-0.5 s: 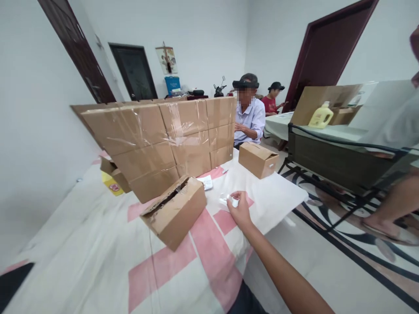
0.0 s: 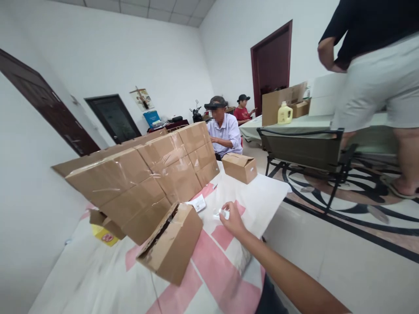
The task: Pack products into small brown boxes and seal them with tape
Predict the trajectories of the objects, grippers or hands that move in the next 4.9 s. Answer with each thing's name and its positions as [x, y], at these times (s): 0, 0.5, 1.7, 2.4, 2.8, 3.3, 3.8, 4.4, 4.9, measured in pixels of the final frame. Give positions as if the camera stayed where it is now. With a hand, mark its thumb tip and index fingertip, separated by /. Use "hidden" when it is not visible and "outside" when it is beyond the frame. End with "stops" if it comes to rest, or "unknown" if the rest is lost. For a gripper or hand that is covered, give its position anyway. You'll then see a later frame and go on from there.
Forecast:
right hand: [222, 214]/[223, 210] [220, 215]/[222, 209] [220, 206]/[222, 202] [216, 212]/[220, 204] [216, 212]/[216, 207] [211, 212]/[213, 208] [213, 212]/[215, 208] [223, 213]/[220, 211] [215, 215]/[220, 211]

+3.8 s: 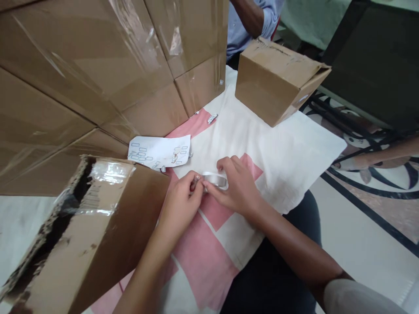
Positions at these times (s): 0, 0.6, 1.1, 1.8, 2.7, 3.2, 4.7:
small white tape dispenser: [214, 181] [216, 186] [213, 186] [214, 186] [221, 190] [224, 195] [229, 191]
left hand: [202, 181]/[202, 189] [203, 190]/[201, 199] [191, 196]/[185, 205] [186, 195]/[179, 207] [177, 203]/[177, 212] unknown
right hand: [209, 181]/[216, 175] [228, 186]/[225, 185] [213, 185]/[224, 183] [217, 186]/[223, 188] [226, 190]/[236, 187] [226, 192]/[235, 186] [226, 185]/[238, 175]

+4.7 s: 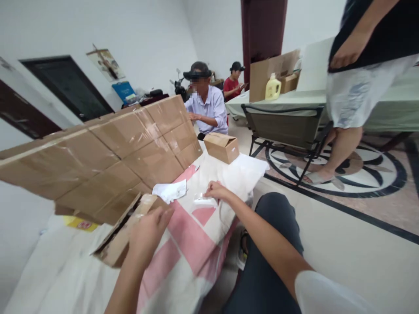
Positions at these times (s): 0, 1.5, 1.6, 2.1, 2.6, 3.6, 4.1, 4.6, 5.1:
strip of clear tape: hidden [220, 194] [220, 195] [221, 198] [220, 197] [234, 187] [201, 200] [167, 199] [182, 184]
left hand: [168, 213]/[163, 226] [202, 194]/[204, 194] [202, 194]/[204, 194] [210, 192]/[207, 191] [210, 193]/[207, 192] [204, 192]/[206, 193] [195, 201]/[198, 210] [164, 193]/[167, 204] [187, 183]/[182, 183]
right hand: [203, 198]/[208, 190] [226, 193]/[229, 186] [226, 196]/[229, 188] [224, 198]/[226, 191] [223, 199]/[222, 193] [233, 189]/[235, 186] [204, 199]/[213, 191] [214, 166]/[221, 164] [226, 170]/[231, 168]

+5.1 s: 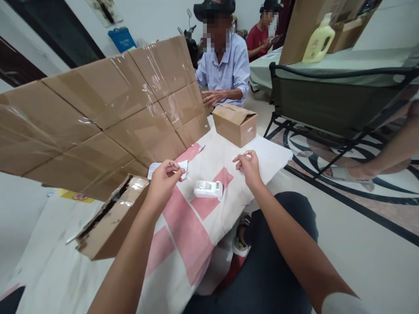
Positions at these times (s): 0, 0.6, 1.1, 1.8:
strip of clear tape: [179, 171] [203, 179] [203, 178] [201, 194]
left hand: [185, 171]/[180, 170] [202, 173]/[202, 175] [204, 171]/[202, 176] [209, 190]/[206, 192]
right hand: [238, 157]/[246, 156] [204, 182]/[208, 172] [204, 182]/[211, 172] [198, 197]/[202, 185]

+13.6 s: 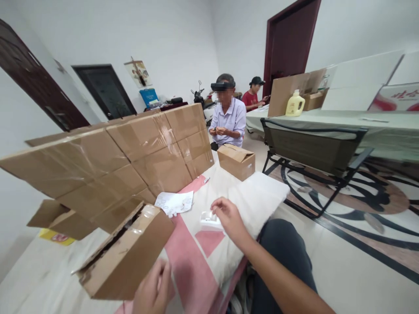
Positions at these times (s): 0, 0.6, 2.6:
left hand: [178, 250]/[180, 251] [195, 182]/[196, 181] [207, 190]/[206, 197]
right hand: [211, 207]/[211, 209] [219, 193]/[219, 195] [211, 223]/[213, 222]

